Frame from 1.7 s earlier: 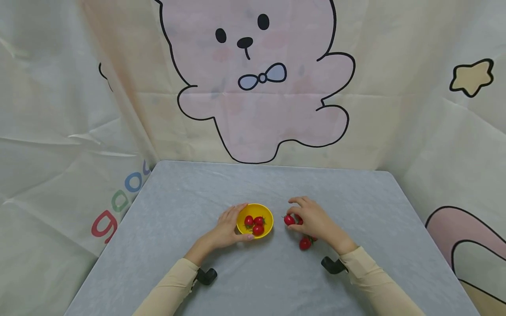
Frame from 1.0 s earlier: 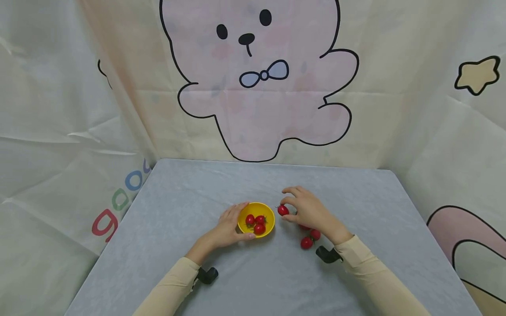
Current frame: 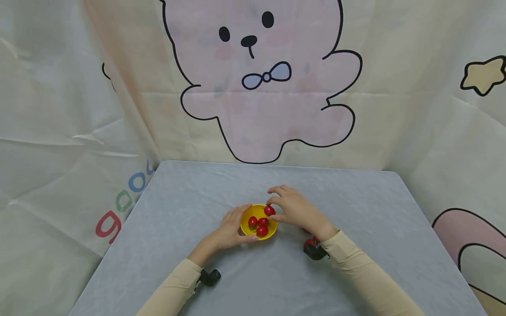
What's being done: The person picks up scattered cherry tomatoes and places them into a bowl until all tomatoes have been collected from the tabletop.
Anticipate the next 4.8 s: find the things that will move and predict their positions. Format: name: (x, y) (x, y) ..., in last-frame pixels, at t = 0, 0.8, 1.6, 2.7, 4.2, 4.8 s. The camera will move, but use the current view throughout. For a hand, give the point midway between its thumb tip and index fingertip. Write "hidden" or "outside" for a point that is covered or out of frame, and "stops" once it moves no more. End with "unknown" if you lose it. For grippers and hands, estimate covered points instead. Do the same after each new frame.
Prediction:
red cherry tomato: (270, 211) (262, 215) (260, 220) stops
right hand: (272, 214) (264, 219) (262, 223) (265, 218) (300, 213) (308, 219)

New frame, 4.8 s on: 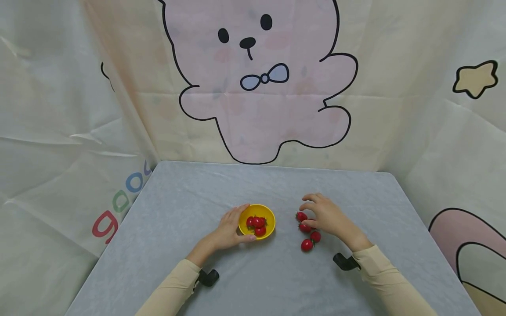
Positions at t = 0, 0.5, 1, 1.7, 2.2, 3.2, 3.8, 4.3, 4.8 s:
red cherry tomato: (304, 226) (304, 226) (304, 226) (305, 228) (305, 224) (290, 212) (280, 209) (270, 207) (263, 207)
right hand: (306, 219) (307, 225) (307, 230) (307, 232) (306, 228) (292, 217) (281, 213) (272, 211) (265, 211)

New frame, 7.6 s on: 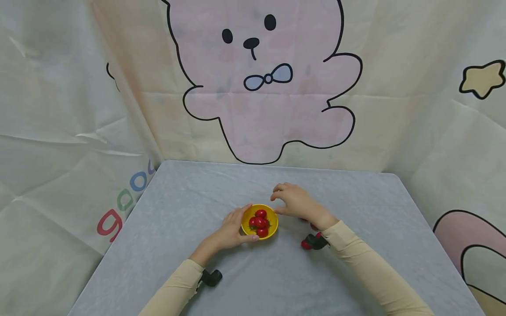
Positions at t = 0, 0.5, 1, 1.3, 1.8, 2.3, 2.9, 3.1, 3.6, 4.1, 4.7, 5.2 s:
red cherry tomato: hidden (304, 217) (304, 217) (304, 217) (304, 217) (304, 217) (304, 216) (304, 216) (304, 215) (305, 211) (299, 209) (290, 209)
right hand: (277, 208) (287, 208) (296, 210) (301, 213) (305, 215) (306, 217) (306, 219) (307, 220) (306, 220) (307, 215) (301, 213) (292, 214)

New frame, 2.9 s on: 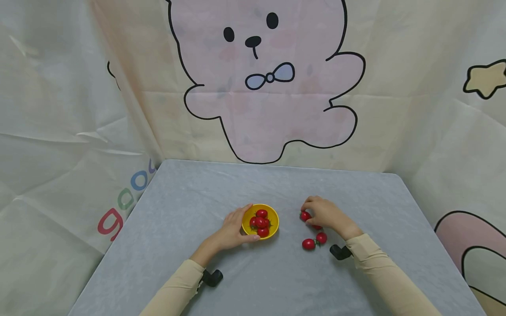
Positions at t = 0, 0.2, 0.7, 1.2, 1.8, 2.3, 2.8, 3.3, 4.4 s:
red cherry tomato: (305, 216) (305, 216) (305, 215) (306, 211) (301, 209) (292, 209) (283, 209) (276, 210) (270, 213)
right hand: (308, 219) (308, 220) (308, 220) (308, 215) (302, 213) (294, 214) (285, 214) (278, 215) (271, 217)

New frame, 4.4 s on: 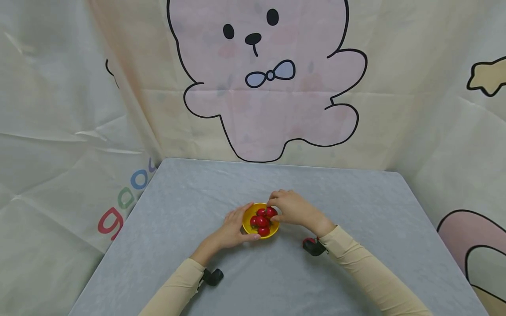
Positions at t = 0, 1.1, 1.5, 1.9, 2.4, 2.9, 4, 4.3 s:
right hand: (272, 216) (281, 213) (291, 215) (304, 215) (313, 219) (317, 222) (320, 228) (321, 229)

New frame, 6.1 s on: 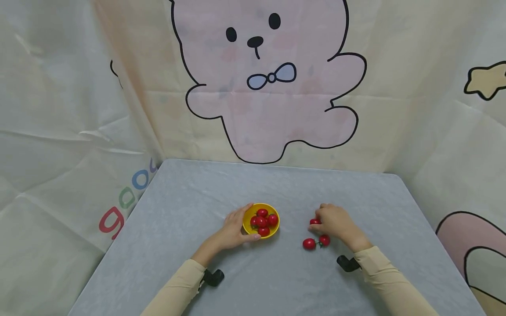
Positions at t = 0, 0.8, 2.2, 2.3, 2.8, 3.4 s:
red cherry tomato: (315, 224) (314, 214) (290, 212) (287, 212) (272, 212) (262, 212)
right hand: (319, 229) (320, 220) (293, 217) (291, 217) (275, 217) (264, 215)

